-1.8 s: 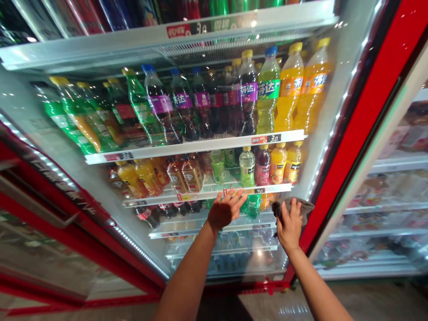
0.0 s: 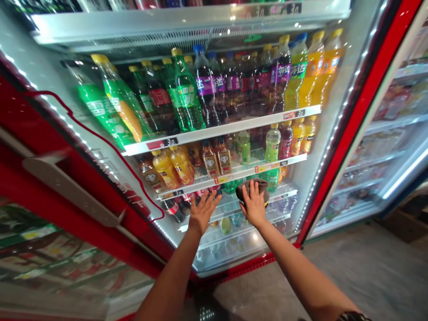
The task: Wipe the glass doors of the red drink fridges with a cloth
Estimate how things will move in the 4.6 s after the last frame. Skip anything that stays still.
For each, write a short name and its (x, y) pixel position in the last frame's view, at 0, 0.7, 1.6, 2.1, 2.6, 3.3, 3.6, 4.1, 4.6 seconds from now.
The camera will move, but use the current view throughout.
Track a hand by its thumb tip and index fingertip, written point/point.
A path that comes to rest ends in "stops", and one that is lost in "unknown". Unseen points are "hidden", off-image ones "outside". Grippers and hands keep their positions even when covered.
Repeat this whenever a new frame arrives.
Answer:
dark gray and yellow cloth: (253, 193) (245, 196) (228, 209) (206, 216) (182, 223) (163, 235) (154, 225) (132, 219) (107, 204)
left hand: (207, 211)/(220, 197) (201, 223)/(213, 209) (181, 225)/(192, 211) (172, 259)/(176, 240) (156, 280)/(153, 258) (156, 293)/(148, 269) (156, 290)/(147, 270) (140, 279)/(129, 264) (136, 250)/(112, 244)
right hand: (245, 201)/(243, 186) (243, 204)/(230, 194) (221, 218)/(206, 218) (197, 226)/(184, 226) (174, 236)/(158, 237) (156, 253)/(140, 257) (146, 243)/(130, 244) (121, 244)/(102, 254) (93, 227)/(68, 231)

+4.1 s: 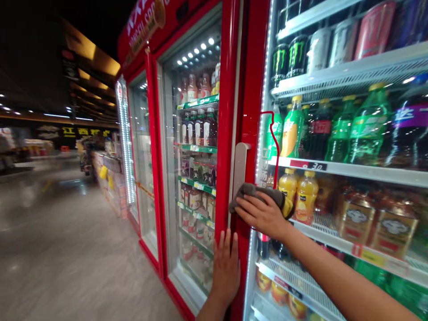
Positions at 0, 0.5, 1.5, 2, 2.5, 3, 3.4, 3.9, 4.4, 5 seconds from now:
dark gray and yellow cloth: (259, 201) (250, 179) (283, 240) (274, 242) (296, 245) (325, 256) (374, 275) outside outside outside
left hand: (231, 256)/(236, 234) (239, 230)/(235, 209) (257, 247)/(250, 233) (256, 257)/(246, 243) (264, 263)/(256, 248) (301, 271)/(293, 252) (308, 276)/(301, 256) (356, 291)/(353, 272) (368, 303)/(357, 275) (372, 306)/(359, 280)
right hand: (244, 213)/(234, 209) (237, 188)/(228, 181) (266, 246)/(259, 234) (256, 253)/(249, 243) (276, 252)/(269, 236) (303, 257)/(294, 241) (340, 272)/(331, 251) (401, 304)/(395, 281) outside outside

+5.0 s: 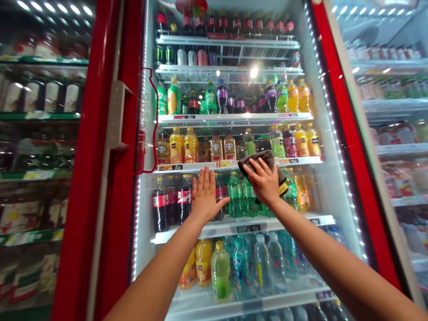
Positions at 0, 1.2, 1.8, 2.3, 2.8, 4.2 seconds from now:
dark gray and yellow cloth: (263, 173) (304, 174) (314, 169) (333, 160) (350, 158) (355, 187)
left hand: (228, 197)/(212, 170) (246, 199)/(240, 170) (248, 196)/(240, 169) unknown
right hand: (251, 175)/(244, 166) (290, 170)/(296, 157) (306, 171)/(306, 156) (323, 161)/(325, 148) (336, 156)/(342, 146) (341, 182)/(345, 172)

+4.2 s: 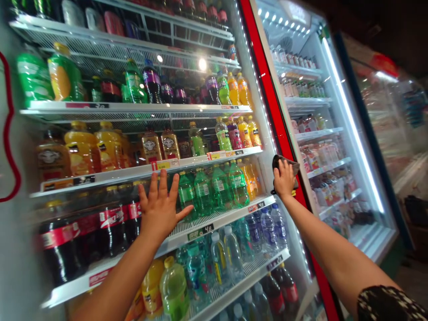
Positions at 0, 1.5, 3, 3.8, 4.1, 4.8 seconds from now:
dark gray and yellow cloth: (285, 173) (257, 182) (229, 204) (216, 197) (225, 205) (195, 200)
left hand: (193, 205)/(177, 174) (192, 205)/(176, 175) (192, 222)/(178, 178) (193, 223)/(177, 178) (162, 262)/(152, 211) (160, 271)/(143, 218)
right hand: (275, 171)/(278, 161) (246, 183)/(246, 167) (219, 216)/(208, 204) (200, 203)/(197, 184) (210, 217)/(202, 202) (180, 210)/(173, 191)

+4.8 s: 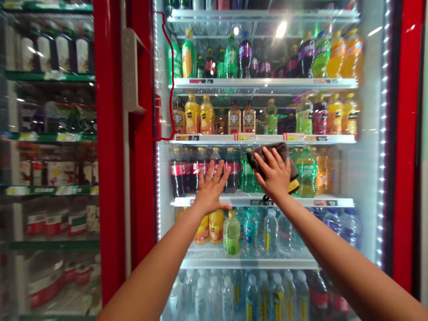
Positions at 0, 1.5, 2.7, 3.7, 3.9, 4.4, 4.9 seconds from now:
dark gray and yellow cloth: (272, 167) (261, 173) (225, 171) (200, 171) (194, 188) (177, 181) (162, 187)
left hand: (233, 209)/(229, 169) (209, 226)/(218, 198) (212, 232)/(217, 204) (181, 247)/(187, 213) (181, 248)/(186, 215) stops
right hand: (255, 172)/(255, 154) (245, 179)/(242, 162) (208, 183)/(200, 169) (185, 180)/(174, 169) (182, 202)/(169, 197) (161, 193)/(149, 189) (148, 203)/(136, 202)

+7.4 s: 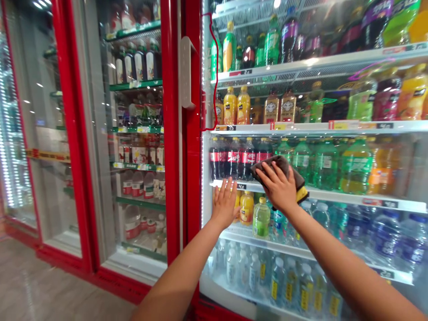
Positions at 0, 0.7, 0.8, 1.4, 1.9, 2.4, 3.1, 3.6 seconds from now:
dark gray and yellow cloth: (280, 179) (298, 204) (294, 193) (321, 185) (344, 192) (370, 189) (385, 216) outside
left hand: (239, 206)/(237, 182) (248, 207)/(246, 183) (251, 208)/(252, 184) (271, 210)/(277, 186) (287, 215)/(292, 190) (299, 213)/(306, 187) stops
right hand: (263, 185)/(256, 172) (279, 203)/(275, 189) (278, 197)/(270, 185) (306, 189)/(298, 174) (327, 196)/(322, 178) (349, 192)/(352, 174) (362, 211)/(373, 194) (414, 214)/outside

